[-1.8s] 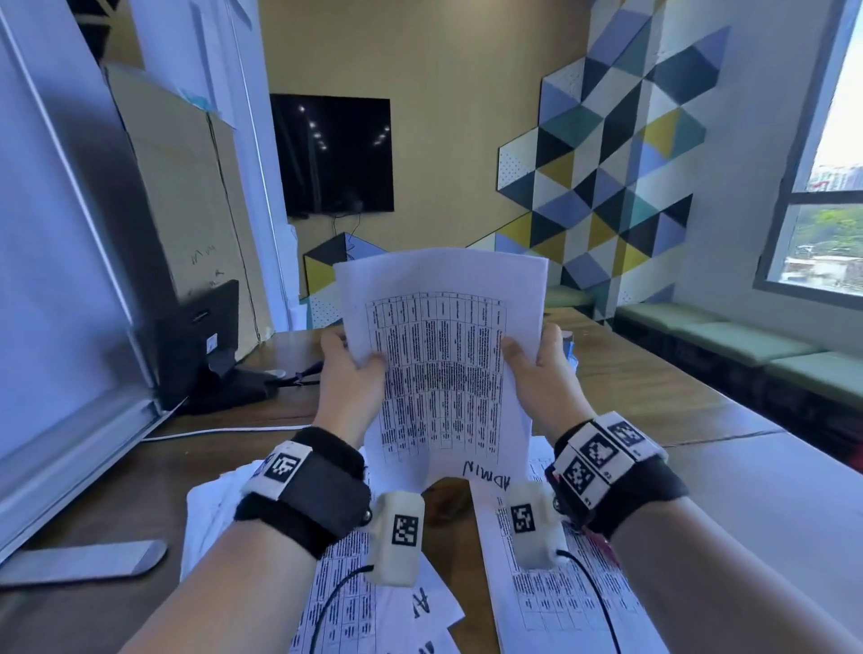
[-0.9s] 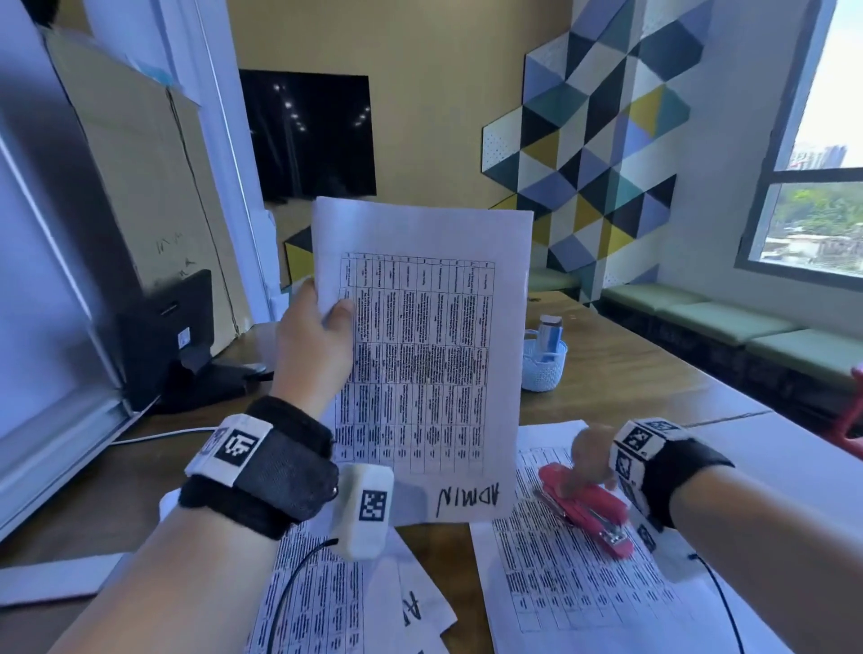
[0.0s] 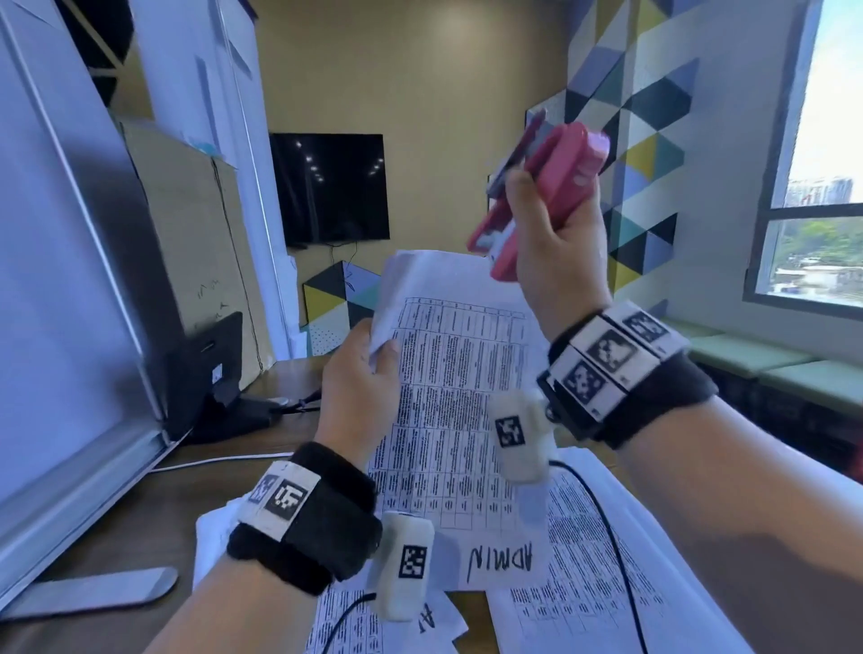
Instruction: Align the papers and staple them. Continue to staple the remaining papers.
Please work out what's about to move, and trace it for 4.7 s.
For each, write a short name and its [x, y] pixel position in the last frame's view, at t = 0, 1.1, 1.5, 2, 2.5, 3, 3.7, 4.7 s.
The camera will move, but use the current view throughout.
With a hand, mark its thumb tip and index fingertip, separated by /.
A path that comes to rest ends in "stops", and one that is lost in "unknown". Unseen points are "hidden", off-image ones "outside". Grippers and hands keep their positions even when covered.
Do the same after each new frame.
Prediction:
red stapler: [542, 196] [556, 219] [574, 470] [632, 533] [571, 503] [455, 514] [554, 510] [482, 534]
set of printed sheets marked ADMIN: [456, 418] [443, 436] [457, 453] [546, 500] stops
set of printed sheets marked ADMIN: [337, 607] [337, 607] [337, 607] [337, 607] [321, 598] [320, 542] [493, 616] [494, 642]
left hand: [392, 334]/[399, 335] [371, 348]/[382, 345] [387, 364]/[390, 360] [318, 501]/[298, 509] [296, 548]/[265, 537] [297, 410]/[292, 411] [401, 543]/[389, 493] [437, 584]/[436, 538]
right hand: [514, 165]/[524, 165] [552, 175]/[532, 193] [542, 421]/[539, 461] [584, 493]/[616, 545] [532, 455]/[565, 511] [432, 460]/[428, 485] [507, 453]/[538, 518] [465, 527]/[467, 505]

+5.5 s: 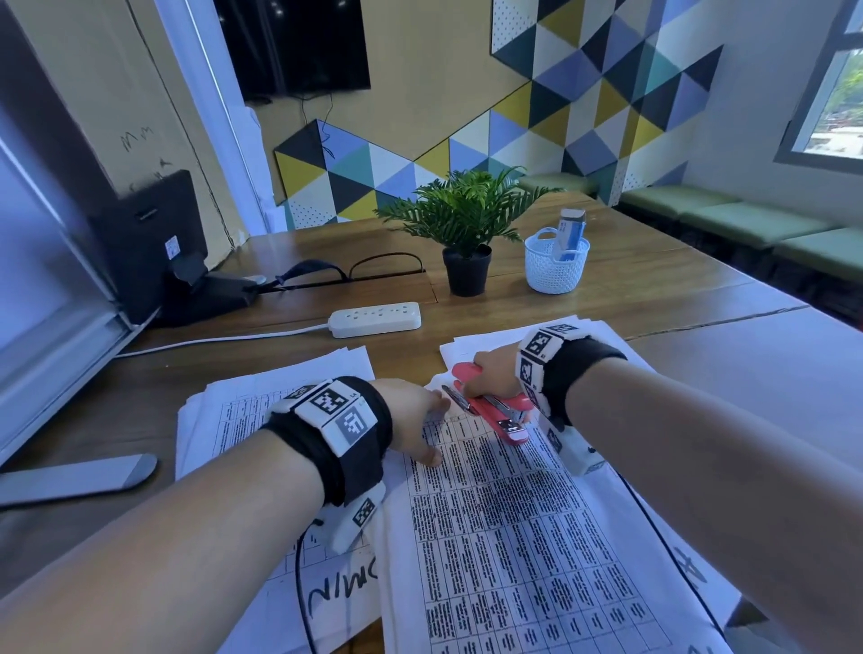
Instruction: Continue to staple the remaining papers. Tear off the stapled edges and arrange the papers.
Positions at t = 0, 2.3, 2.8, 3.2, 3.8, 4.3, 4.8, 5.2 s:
red stapler: [489, 402] [436, 429] [440, 423] [498, 430] [597, 402] [610, 376] hidden hidden
set of printed sheets marked ADMIN: [506, 519] [493, 550] [490, 543] [495, 536] [503, 538] [481, 475] [437, 433] [439, 449]
left hand: [440, 459]/[442, 408] [389, 464]/[389, 429] [389, 461]/[383, 434] [392, 445]/[382, 413] [378, 435]/[364, 403] [378, 292]/[355, 254] [367, 244]/[342, 271] [396, 264]/[391, 286]
right hand: [463, 387]/[483, 379] [417, 407]/[420, 403] [412, 405]/[441, 408] [479, 414]/[484, 391] [557, 365]/[584, 346] [514, 262]/[519, 250] [490, 187]/[521, 133] [409, 267]/[418, 288]

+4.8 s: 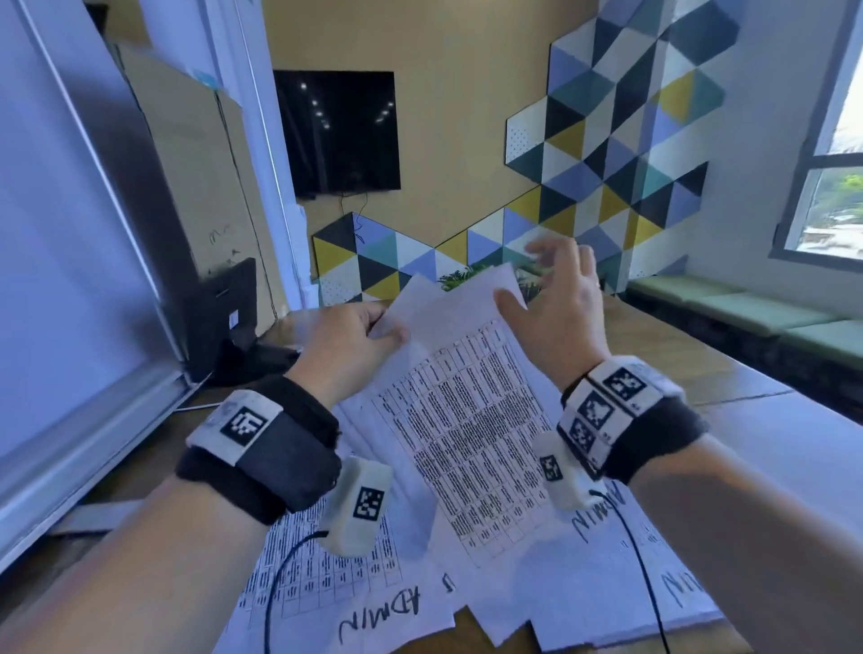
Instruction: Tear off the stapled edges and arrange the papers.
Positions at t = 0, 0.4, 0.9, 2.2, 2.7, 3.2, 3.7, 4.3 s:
set of printed sheets marked ADMIN: [465, 438] [467, 447] [467, 444] hidden hidden [549, 438] [528, 427] [530, 450]
left hand: [408, 326]/[387, 345] [430, 342]/[424, 358] [433, 341]/[417, 361] unknown
right hand: [500, 290]/[522, 255] [439, 344]/[444, 360] [443, 345]/[446, 352] unknown

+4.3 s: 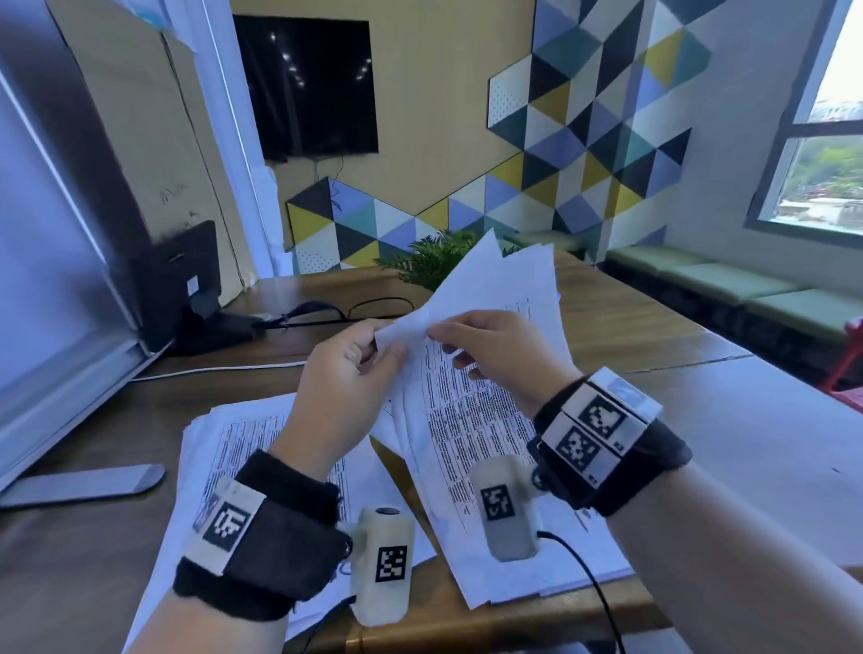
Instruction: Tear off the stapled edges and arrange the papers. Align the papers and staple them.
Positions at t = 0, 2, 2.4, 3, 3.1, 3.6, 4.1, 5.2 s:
set of printed sheets marked ADMIN: [483, 411] hidden hidden hidden [487, 381] [470, 337] [443, 270] [406, 298]

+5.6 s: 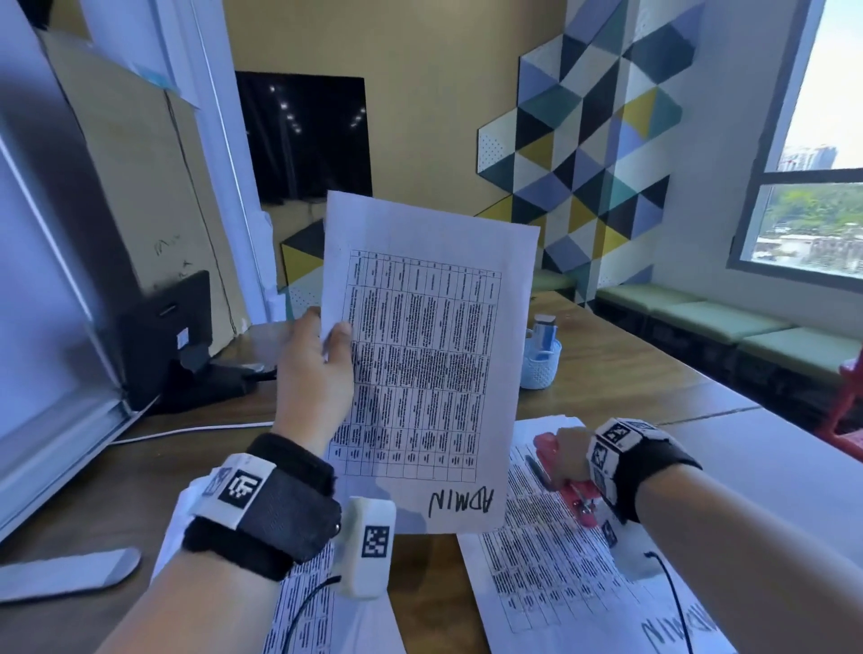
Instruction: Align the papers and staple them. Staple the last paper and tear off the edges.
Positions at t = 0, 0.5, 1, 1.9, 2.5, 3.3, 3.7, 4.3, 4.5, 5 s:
red stapler: [566, 479] [581, 225] [448, 88] [531, 115] [567, 472] [599, 531] [531, 494] [487, 490] [537, 494] [503, 520]
set of printed sheets marked ADMIN: [418, 364] [407, 383] [409, 423] [412, 415] [437, 453] [541, 476] stops
set of printed sheets marked ADMIN: [307, 607] [307, 607] [307, 607] [307, 607] [307, 607] [307, 607] [261, 574] [338, 518] [430, 565] [466, 618]
left hand: [344, 315]/[346, 323] [331, 321]/[339, 310] [352, 331]/[363, 334] [334, 330]/[342, 340] [363, 355]/[351, 382] [255, 534]/[222, 511] [239, 461]/[230, 463] [286, 368]/[253, 328] [340, 488]/[316, 422] [400, 528]/[401, 485]
right hand: [547, 469]/[561, 464] [552, 204]/[563, 210] [437, 82]/[474, 98] [530, 60]/[519, 99] [520, 392]/[518, 428] [548, 465]/[590, 514] [496, 422]/[521, 484] [464, 406]/[440, 428] [485, 404]/[489, 455] [476, 503]/[500, 497]

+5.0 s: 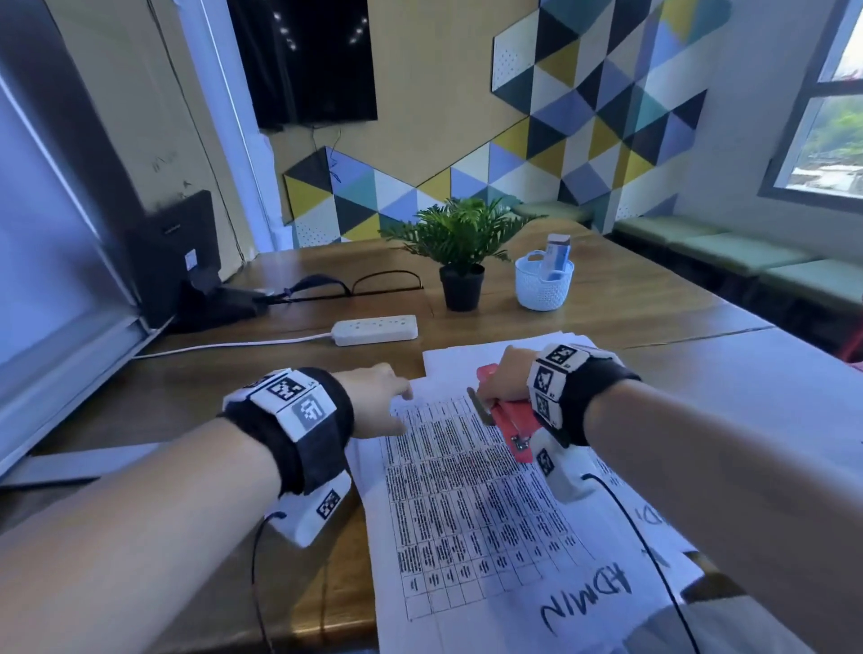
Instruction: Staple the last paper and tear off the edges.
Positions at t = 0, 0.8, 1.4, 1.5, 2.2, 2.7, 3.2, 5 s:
red stapler: [508, 413] [476, 410] [473, 408] [481, 408] [541, 408] [542, 391] hidden hidden
set of printed sheets marked ADMIN: [472, 492] [462, 483] [464, 481] [465, 480] [466, 481] [436, 451] [425, 490] hidden
left hand: [411, 426]/[411, 391] [431, 447]/[436, 406] [428, 447]/[437, 398] [430, 446]/[436, 397] [412, 430]/[389, 377] [375, 369]/[383, 342] [390, 357]/[417, 341] unknown
right hand: [483, 405]/[506, 399] [467, 411]/[461, 389] [467, 410]/[465, 393] unknown

